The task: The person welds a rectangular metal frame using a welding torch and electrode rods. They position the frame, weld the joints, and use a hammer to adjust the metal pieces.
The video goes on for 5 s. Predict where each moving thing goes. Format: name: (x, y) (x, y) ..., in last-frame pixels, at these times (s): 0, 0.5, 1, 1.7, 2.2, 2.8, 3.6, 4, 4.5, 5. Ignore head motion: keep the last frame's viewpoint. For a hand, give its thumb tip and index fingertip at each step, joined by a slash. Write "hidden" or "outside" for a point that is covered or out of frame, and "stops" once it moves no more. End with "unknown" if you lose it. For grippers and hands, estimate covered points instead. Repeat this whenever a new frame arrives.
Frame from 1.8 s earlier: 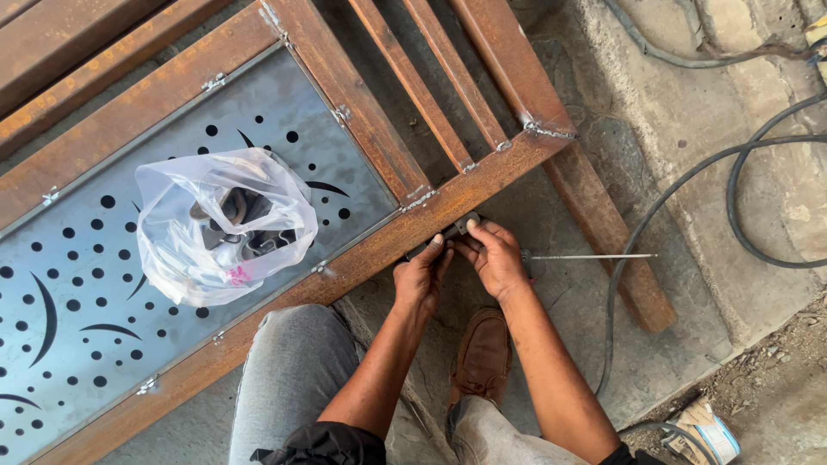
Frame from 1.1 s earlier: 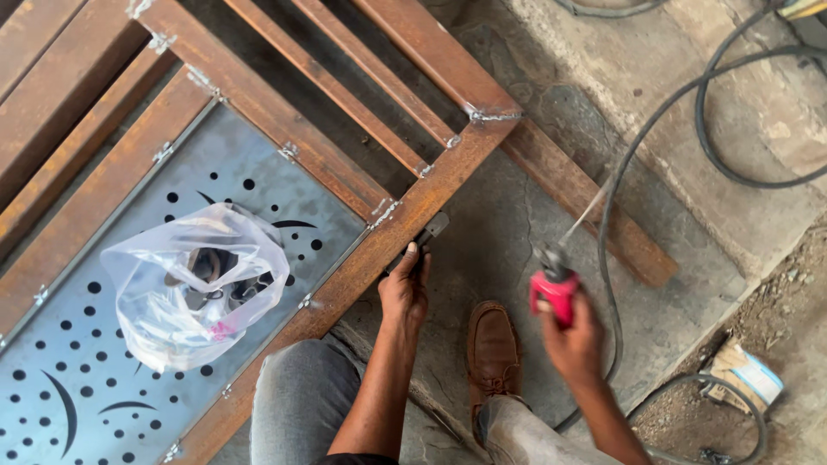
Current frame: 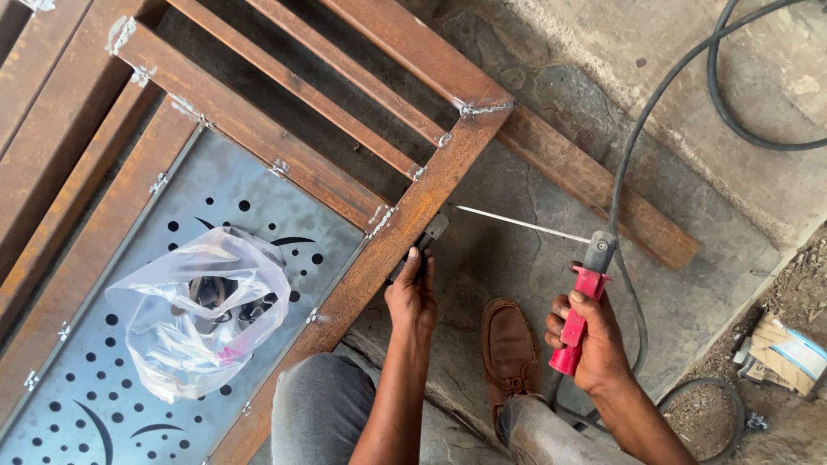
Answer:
red electrode holder with rod: (581, 304) (586, 307) (584, 306) (576, 311) (572, 312) (565, 317) (602, 273) (610, 244) stops
right hand: (577, 298)/(572, 274) (581, 301)/(573, 275) (582, 298)/(574, 276) (578, 300)/(568, 288) (557, 314)/(565, 282) (551, 322)/(560, 285) (588, 274)/(581, 241) (601, 243)/(587, 228) (587, 266)/(575, 222) (595, 261)/(575, 221)

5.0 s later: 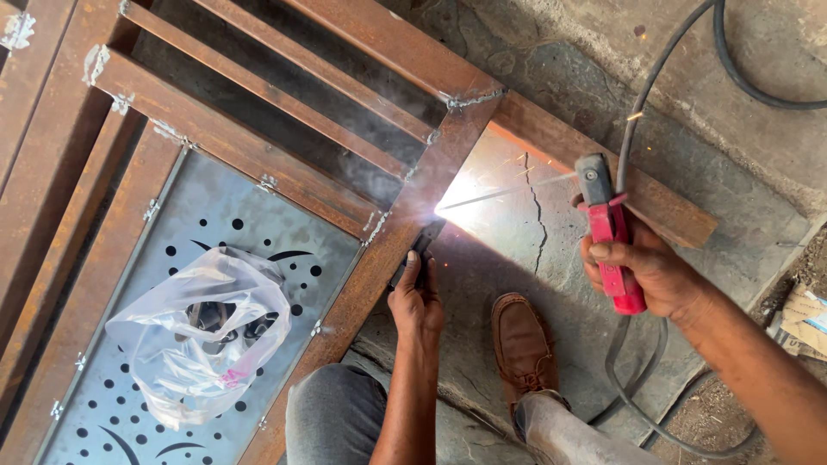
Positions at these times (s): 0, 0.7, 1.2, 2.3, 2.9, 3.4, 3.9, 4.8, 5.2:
red electrode holder with rod: (610, 236) (606, 257) (737, 169) (696, 162) stops
metal hinge half with sleeve: (420, 245) (421, 243) (414, 253) (421, 260) (420, 261) (419, 262) (420, 258) (415, 267) (404, 295)
left hand: (408, 257)/(410, 253) (407, 256)/(411, 255) (394, 268)/(403, 265) (404, 271)/(408, 268) (408, 271)/(411, 267) (407, 272)/(411, 269) (401, 260)/(418, 261) (404, 274)/(407, 267) (393, 292)/(403, 288)
right hand: (600, 252)/(578, 209) (604, 253)/(588, 246) (703, 198)/(769, 143) (425, 248)/(422, 245) (421, 245)/(419, 241) (428, 252)/(424, 247) (422, 234)/(414, 239) (420, 254)/(421, 254) (407, 253)/(409, 258)

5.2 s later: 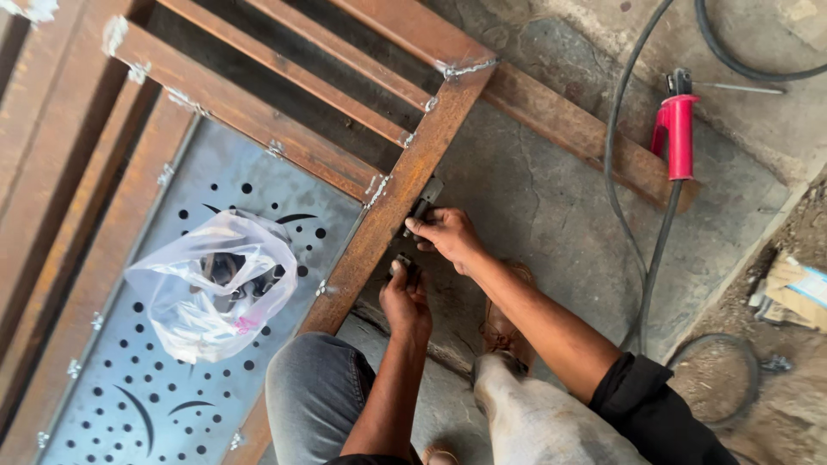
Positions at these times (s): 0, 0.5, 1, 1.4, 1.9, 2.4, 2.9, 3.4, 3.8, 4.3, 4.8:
metal hinge half with sleeve: (404, 265) (391, 266) (412, 256) (408, 242) (407, 242) (409, 265) (414, 255) (411, 240) hidden hidden hidden
small flat dark metal strip: hidden hidden hidden hidden hidden hidden hidden hidden (415, 267) (69, 389) hidden
left hand: (394, 262)/(404, 259) (382, 262)/(389, 263) (403, 259)/(403, 250) (403, 247)/(407, 245) (400, 246)/(412, 243) (394, 257)/(404, 250) (411, 251)/(415, 250) (400, 244)/(413, 243) (429, 264)/(419, 264) (61, 379)/(56, 372) outside
right hand: (407, 221)/(408, 226) (399, 217)/(406, 230) (406, 212)/(405, 219) (413, 212)/(409, 208) (414, 215)/(412, 212) (405, 221)/(410, 218) (414, 201)/(413, 221) (422, 245)/(425, 235) (465, 238)/(465, 226) (275, 238)/(259, 218) outside

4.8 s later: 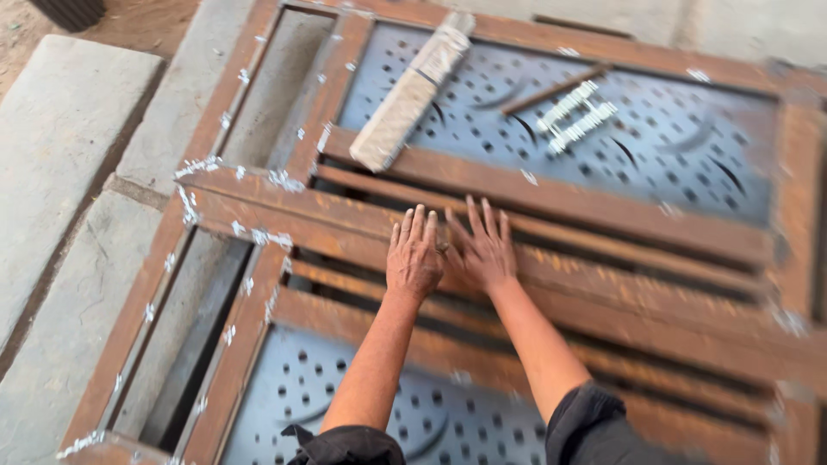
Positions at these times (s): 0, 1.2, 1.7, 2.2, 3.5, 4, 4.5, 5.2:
left hand: (435, 246)/(429, 211) (419, 127)/(389, 102) (423, 147)/(395, 126) (417, 160)/(391, 133) outside outside outside outside
right hand: (444, 248)/(448, 202) outside outside (436, 11)/outside outside outside outside outside

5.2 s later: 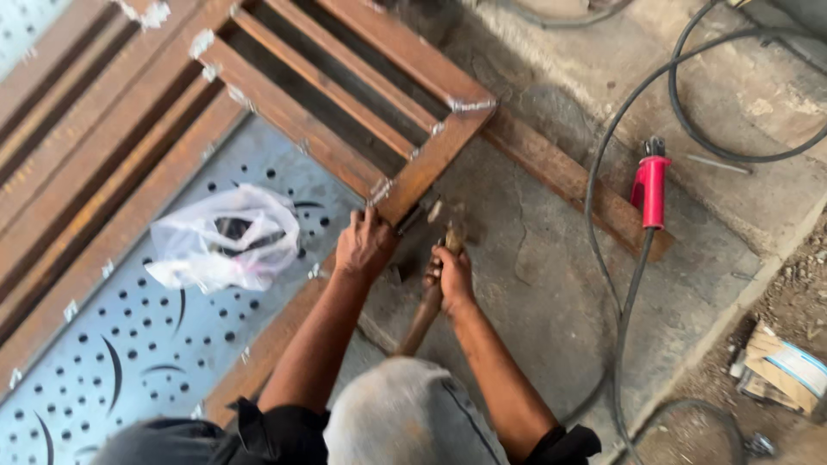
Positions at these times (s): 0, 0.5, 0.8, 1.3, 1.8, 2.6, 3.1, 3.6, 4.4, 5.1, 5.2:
hammer with wooden handle: (445, 265) (482, 256) stops
metal hinge half with sleeve: (399, 273) (399, 273) (388, 276) (398, 248) (397, 242) (400, 248) (397, 242) (399, 240) (405, 237) stops
small flat dark metal strip: hidden (359, 248) (361, 287) (381, 271) (380, 268) (381, 269) (382, 264) (383, 265) stops
left hand: (392, 237)/(384, 233) (368, 238)/(364, 234) (372, 271)/(367, 273) (392, 262)/(396, 252) (394, 251)/(395, 246) (391, 253)/(396, 247) (396, 248)/(397, 246) (398, 251)/(395, 249) (395, 247)/(399, 239) stops
right hand: (434, 246)/(439, 249) (415, 279)/(426, 247) (388, 282)/(387, 256) (385, 248)/(386, 235) (389, 243)/(385, 229) (385, 250)/(387, 227) (388, 233)/(389, 221) (395, 229)/(394, 226) (407, 217)/(405, 218) (406, 215)/(402, 215) (408, 214)/(403, 208)

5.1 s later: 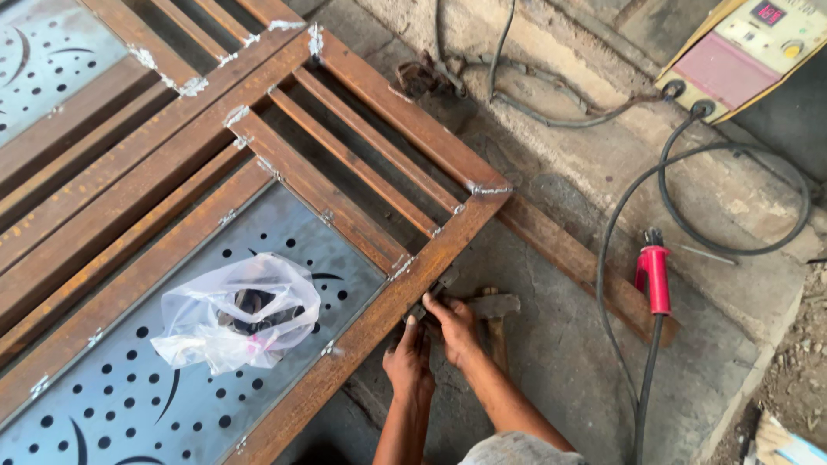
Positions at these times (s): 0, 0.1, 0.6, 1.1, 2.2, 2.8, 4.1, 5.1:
hammer with wooden handle: (496, 333) (496, 333) (496, 333) (496, 333) (467, 343) (480, 351) (492, 313) (496, 342)
small flat dark metal strip: (398, 335) (398, 335) (396, 336) (395, 336) (384, 326) (388, 326) hidden (399, 329)
right hand: (425, 290)/(419, 290) (428, 290)/(422, 283) (427, 292)/(425, 289) (427, 285)/(424, 286) (447, 320)/(452, 328) (459, 347)/(476, 346) (473, 282)/(485, 285) (420, 277)/(417, 280)

